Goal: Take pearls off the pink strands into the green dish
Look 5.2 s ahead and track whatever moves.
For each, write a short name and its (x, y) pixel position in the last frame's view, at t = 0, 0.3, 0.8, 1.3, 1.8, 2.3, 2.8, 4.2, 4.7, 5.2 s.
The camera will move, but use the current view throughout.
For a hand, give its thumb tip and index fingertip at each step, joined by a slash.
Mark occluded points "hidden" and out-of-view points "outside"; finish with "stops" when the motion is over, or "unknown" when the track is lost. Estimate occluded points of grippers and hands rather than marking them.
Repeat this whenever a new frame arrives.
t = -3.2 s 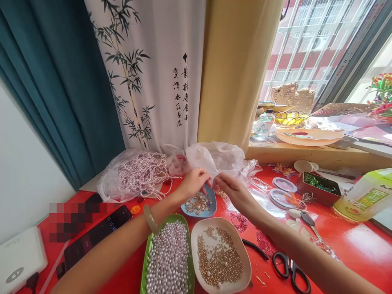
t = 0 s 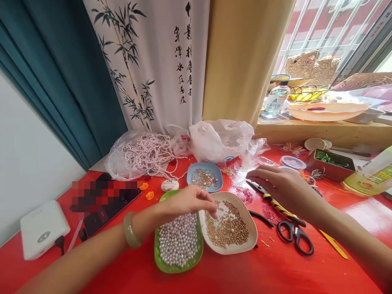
black-handled cutters: (261, 218) (261, 218) (261, 218) (261, 218) (261, 218) (260, 220) (246, 197) (236, 189) stops
thin beading wire: (233, 193) (235, 194) (252, 188) (328, 172) (242, 223) (235, 256) (229, 267) hidden hidden hidden
left hand: (217, 207)/(217, 214) (215, 215)/(212, 217) (214, 219)/(217, 216) (225, 224)/(227, 221) (234, 231)/(232, 232) (230, 252)/(230, 257) (230, 254)/(231, 258) (175, 187)/(181, 187) unknown
right hand: (251, 179)/(245, 182) (264, 177)/(259, 177) (276, 171)/(277, 165) (351, 163)/(357, 160) (280, 197)/(277, 199) (257, 240)/(251, 235) (251, 213)/(253, 214) (194, 183)/(194, 186) (194, 186)/(194, 190) (191, 189)/(195, 194)

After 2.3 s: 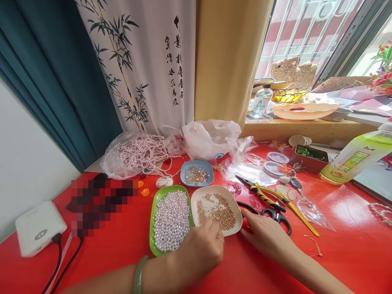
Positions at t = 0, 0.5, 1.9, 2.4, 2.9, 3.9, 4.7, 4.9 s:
black-handled cutters: (247, 208) (234, 189) (231, 187) stops
thin beading wire: (222, 238) (217, 246) hidden hidden hidden hidden hidden hidden
left hand: (218, 234)/(218, 239) (217, 235)/(219, 239) (169, 183)/(175, 183) unknown
right hand: (242, 225)/(239, 222) (238, 203)/(241, 204) (187, 178)/(187, 182) (187, 181)/(188, 185) (184, 184)/(188, 189) (181, 186)/(185, 190) (183, 182)/(186, 188) (180, 180)/(180, 181)

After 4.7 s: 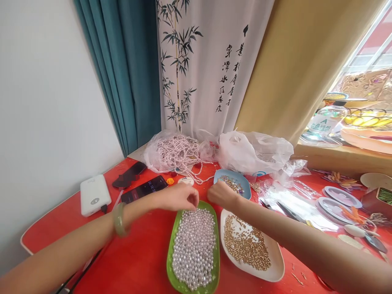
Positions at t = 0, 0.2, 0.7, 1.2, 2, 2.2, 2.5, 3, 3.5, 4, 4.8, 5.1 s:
green dish of pearls: (194, 247) (194, 247) (194, 247) (195, 247) (201, 218) (202, 211) (202, 210) (208, 205) stops
beige dish of gold beads: (250, 244) (250, 244) (250, 244) (250, 244) (250, 236) (248, 228) (249, 227) (262, 233) stops
thin beading wire: hidden hidden hidden hidden hidden hidden hidden (252, 193) (258, 191) (357, 204) (287, 196) (274, 191)
left hand: (193, 209)/(197, 209) (190, 209)/(192, 210) (174, 204)/(175, 207) (181, 232)/(184, 214) (189, 208)/(190, 195) (189, 202)/(192, 190) (190, 189)/(192, 187) (253, 198)/(255, 200) (245, 193)/(245, 198) (319, 235)/(308, 240) (253, 215)/(253, 221) (236, 210)/(236, 209)
right hand: (215, 194)/(217, 201) (214, 191)/(213, 192) (217, 193)/(215, 197) (209, 213)/(212, 217) (269, 239)/(264, 242) (265, 229)/(263, 235) (265, 222)/(260, 221) (251, 208)/(246, 202) (275, 198)/(277, 207) outside (323, 177)/(336, 188) (305, 179)/(316, 188)

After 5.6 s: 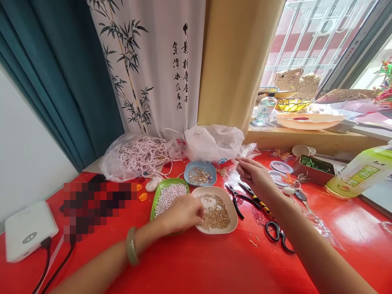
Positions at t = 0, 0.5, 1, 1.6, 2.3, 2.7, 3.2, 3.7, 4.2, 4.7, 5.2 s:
thin beading wire: (232, 163) (213, 199) (213, 198) (213, 196) (213, 196) (212, 196) (211, 195) stops
left hand: (199, 219)/(201, 220) (212, 203)/(210, 201) (207, 198)/(205, 194) (205, 196)/(204, 192) (206, 196)/(204, 192) (206, 196)/(204, 192) (205, 196)/(205, 193) (204, 195)/(203, 192) (209, 200)/(208, 197) (203, 221)/(207, 226) (208, 198)/(207, 197)
right hand: (238, 161)/(238, 161) (215, 202)/(217, 209) (220, 205)/(222, 210) (221, 205)/(223, 209) (220, 206)/(223, 210) (221, 205)/(224, 210) (218, 206)/(220, 211) (209, 206)/(211, 212) (210, 201)/(210, 207) (214, 198)/(213, 196) (212, 209)/(213, 212)

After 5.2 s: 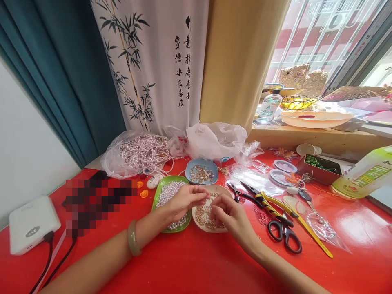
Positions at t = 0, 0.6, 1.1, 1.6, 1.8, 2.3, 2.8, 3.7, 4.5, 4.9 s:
left hand: (210, 196)/(209, 195) (207, 194)/(206, 190) (208, 196)/(208, 192) (208, 195)/(208, 191) (208, 195)/(207, 191) (208, 197)/(207, 192) (207, 197)/(203, 190) (179, 193)/(183, 194) (176, 192)/(181, 195) (201, 208)/(203, 206)
right hand: (214, 207)/(214, 210) (215, 206)/(218, 211) (213, 206)/(217, 211) (213, 206)/(217, 212) (213, 206)/(216, 212) (212, 205)/(217, 211) (211, 200)/(214, 206) (213, 200)/(213, 204) (213, 200)/(212, 204) (215, 197)/(213, 203)

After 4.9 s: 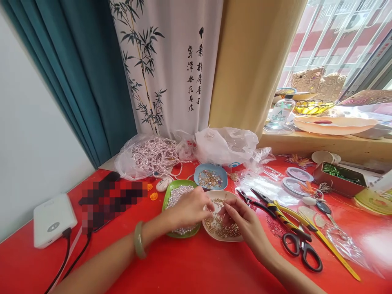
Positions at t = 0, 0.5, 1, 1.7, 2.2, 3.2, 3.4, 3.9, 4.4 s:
left hand: (211, 214)/(213, 213) (210, 220)/(211, 221) (217, 203)/(216, 204) (221, 203)/(220, 201) (221, 203)/(221, 201) (222, 206)/(221, 202) (220, 205)/(220, 201) (208, 212)/(209, 211) (208, 220)/(210, 220)
right hand: (226, 204)/(224, 211) (227, 202)/(226, 209) (226, 207)/(227, 215) (223, 217)/(226, 223) (224, 217)/(227, 222) (223, 211)/(226, 218) (224, 208)/(225, 207) (227, 206)/(225, 213) (226, 206)/(225, 211)

